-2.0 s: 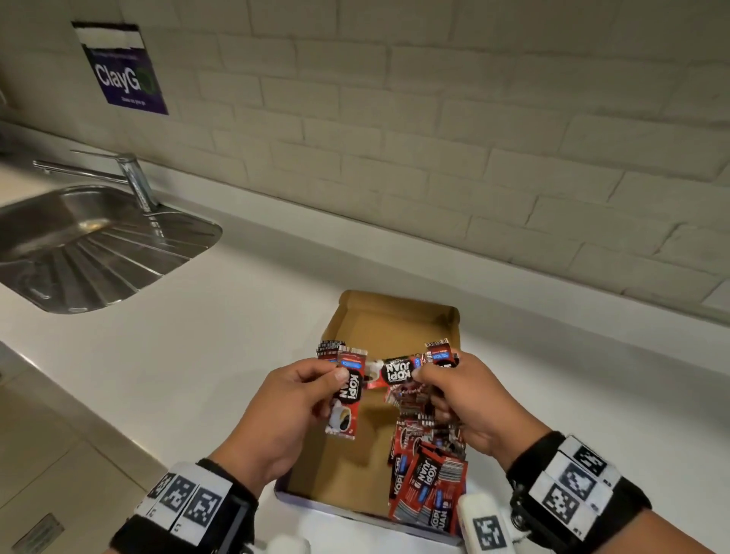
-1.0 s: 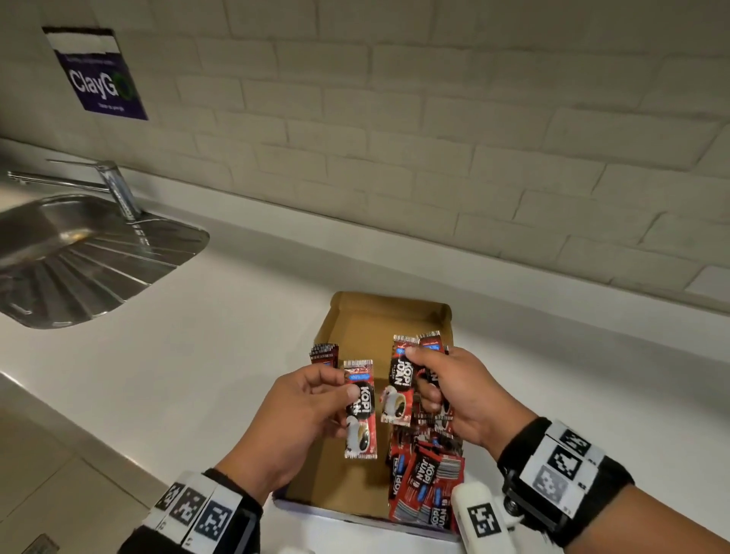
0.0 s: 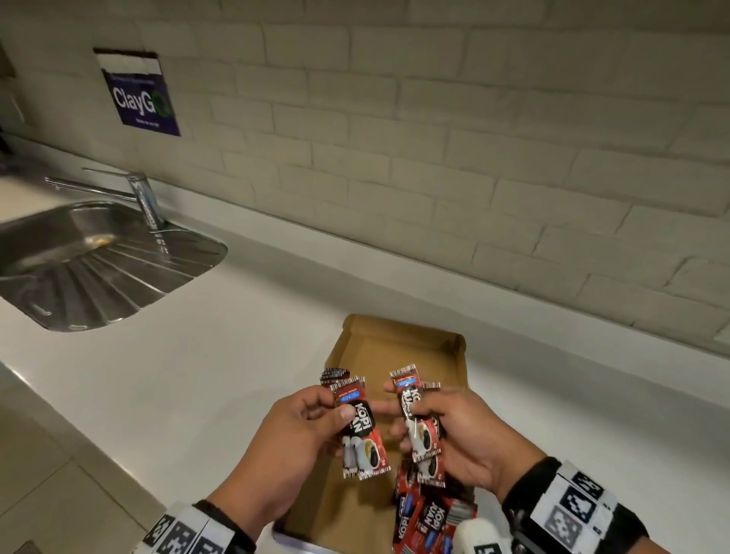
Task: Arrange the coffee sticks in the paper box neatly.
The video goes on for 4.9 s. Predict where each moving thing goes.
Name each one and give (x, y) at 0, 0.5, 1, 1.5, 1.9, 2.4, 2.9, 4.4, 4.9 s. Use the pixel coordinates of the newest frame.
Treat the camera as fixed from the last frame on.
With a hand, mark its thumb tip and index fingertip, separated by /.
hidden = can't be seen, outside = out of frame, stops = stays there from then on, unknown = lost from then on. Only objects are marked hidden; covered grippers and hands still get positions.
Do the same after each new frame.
small stack of red Kopi Juan coffee sticks: (360, 427) (358, 422) (361, 416) (353, 419) (357, 408) (341, 399) (385, 426) (326, 419) (327, 418)
red Kopi Juan coffee stick: (415, 411) (384, 422) (383, 397) (365, 402) hidden hidden hidden hidden hidden
red Kopi Juan coffee stick: (430, 451) (418, 409) (424, 396) (429, 403) (433, 408) (438, 414) (414, 423) hidden hidden
left hand: (350, 413)/(344, 416) (349, 405)/(353, 401) (349, 405)/(350, 394) (346, 406)/(349, 391) (343, 393)/(360, 385) (330, 393)/(340, 378) (374, 414)/(386, 403) (318, 414)/(321, 399) (322, 415)/(334, 399)
right hand: (406, 408)/(381, 393) (381, 421)/(381, 424) (386, 399)/(388, 411) (369, 409)/(361, 409) (355, 415)/(368, 407) (432, 379)/(392, 372) (398, 377)/(369, 377) (325, 444)/(328, 445) (332, 440)/(340, 422)

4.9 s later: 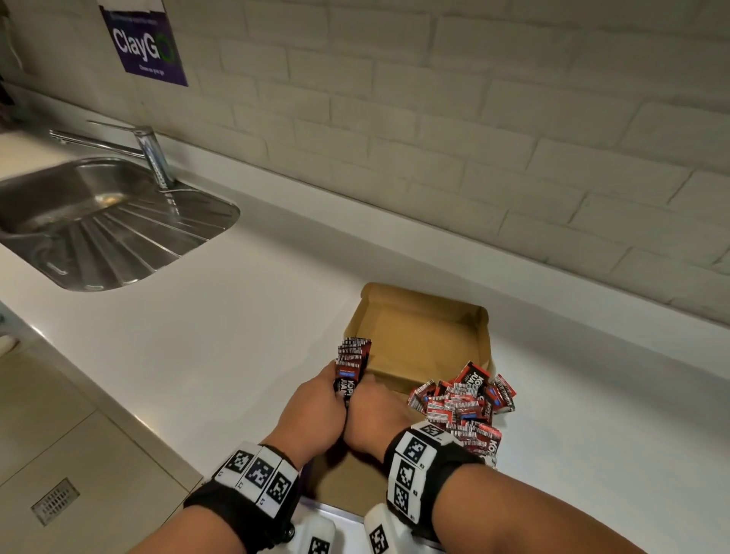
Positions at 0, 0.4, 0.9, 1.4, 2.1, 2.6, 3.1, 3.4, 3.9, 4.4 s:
left hand: (343, 385)/(354, 369) (340, 396)/(351, 373) (340, 400)/(348, 374) (340, 402)/(348, 376) (341, 402)/(347, 374) (345, 402)/(345, 372) (346, 398)/(352, 360) (349, 402)/(351, 372) stops
right hand: (351, 409)/(358, 391) (344, 409)/(358, 396) (353, 416)/(358, 401) (351, 412)/(362, 392) (348, 423)/(351, 408) (350, 414)/(364, 391) (354, 413)/(358, 403) (353, 412)/(363, 393) stops

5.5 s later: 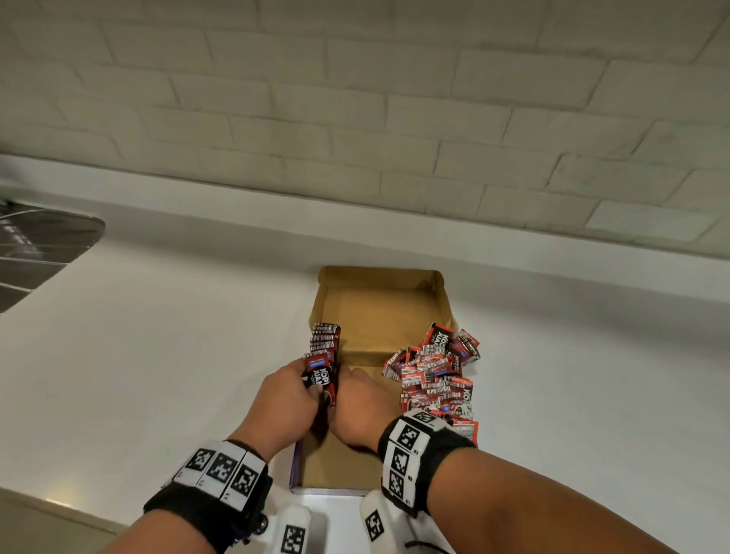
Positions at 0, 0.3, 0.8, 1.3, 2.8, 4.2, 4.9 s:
small stack of red Kopi Juan coffee sticks: (322, 377) (329, 376) (328, 379) (331, 383) (335, 384) hidden hidden
handful of red coffee sticks: hidden hidden hidden hidden (458, 436) (502, 391) (476, 390)
left hand: (314, 385)/(321, 363) (320, 382)/(328, 360) (325, 389)/(327, 362) (315, 368)/(288, 347) (460, 451)/(446, 411) (473, 344)/(450, 326) (421, 351)/(400, 355)
right hand: (328, 400)/(337, 375) (335, 410)/(341, 378) (334, 406)/(343, 378) (344, 400)/(350, 407) (464, 449)/(473, 419) (477, 379)/(446, 372) (454, 355)/(429, 380)

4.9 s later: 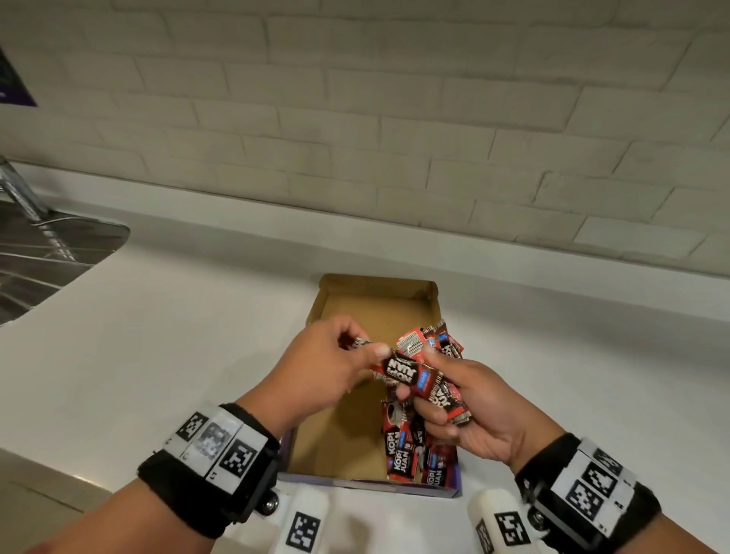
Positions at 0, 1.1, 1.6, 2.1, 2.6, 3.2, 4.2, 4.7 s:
handful of red coffee sticks: (437, 383) (436, 372) (445, 381) (421, 393) (431, 372) (396, 369) (423, 371) (419, 363)
red Kopi Juan coffee stick: (399, 369) (299, 386) (311, 382) hidden hidden hidden hidden hidden
red Kopi Juan coffee stick: hidden hidden hidden (390, 366) (388, 360) (379, 381) (310, 390) (310, 391)
left hand: (388, 345)/(369, 348) (292, 376)/(280, 375) (304, 365)/(296, 357) (399, 374)/(390, 366) (367, 386)/(371, 380) (368, 350)/(365, 346) (306, 370)/(300, 367) (295, 365)/(294, 358)
right hand: (418, 350)/(396, 373) (424, 385)/(408, 377) (437, 396)/(419, 386) (398, 389)/(387, 387) (404, 359)/(388, 369) (370, 392)/(376, 383) (410, 396)/(398, 375) (411, 385)/(395, 352)

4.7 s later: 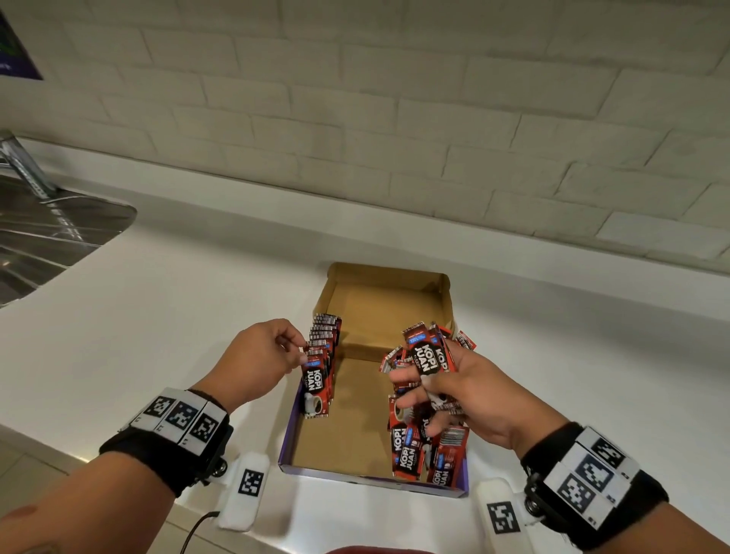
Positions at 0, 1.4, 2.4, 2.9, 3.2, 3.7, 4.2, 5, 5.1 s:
handful of red coffee sticks: (431, 360) (446, 360) (449, 349) (457, 358) (456, 354) (429, 339) (387, 353) (313, 406) (314, 407)
red Kopi Juan coffee stick: hidden hidden (376, 324) (311, 402) (312, 402) (313, 412) (313, 412) hidden hidden
left hand: (302, 356)/(301, 349) (310, 373)/(304, 367) (360, 308)/(348, 318) (308, 380)/(301, 383) (310, 378)/(301, 366) (347, 353)/(338, 352) (377, 334)/(370, 334) (311, 399)/(315, 380) (311, 399)/(315, 374)
right hand: (422, 382)/(406, 348) (426, 369)/(416, 363) (421, 367)/(418, 374) (461, 383)/(421, 370) (460, 383)/(421, 368) (422, 359)/(407, 352) (398, 374)/(390, 375) (304, 445)/(323, 401) (301, 441)/(325, 397)

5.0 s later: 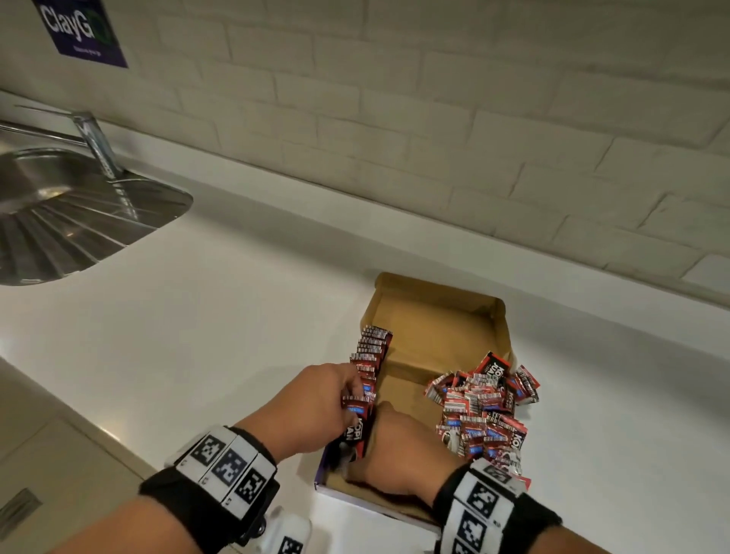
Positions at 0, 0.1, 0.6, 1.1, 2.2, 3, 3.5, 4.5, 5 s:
handful of red coffee sticks: (355, 425) (355, 425) (357, 413) (357, 402) (356, 408) (356, 408) (356, 408) hidden hidden
bunch of red coffee sticks: hidden hidden hidden hidden hidden (509, 485) (537, 480) (586, 482) (481, 449)
red Kopi Juan coffee stick: hidden hidden hidden hidden hidden (474, 479) (475, 475) (506, 444) (447, 444)
left hand: (353, 416)/(361, 398) (354, 416)/(361, 390) (346, 402)/(332, 349) (354, 410)/(374, 362) (346, 381)/(348, 340) (486, 497)/(480, 474) (476, 492)/(471, 466) (495, 427)/(485, 422) (429, 414)/(420, 416)
right hand: (343, 467)/(363, 420) (338, 461)/(365, 416) (343, 438)/(370, 394) (353, 433)/(382, 360) (470, 420)/(449, 409) (500, 498)/(512, 466) (545, 469)/(550, 453) (540, 442)/(502, 412) (446, 445)/(437, 428)

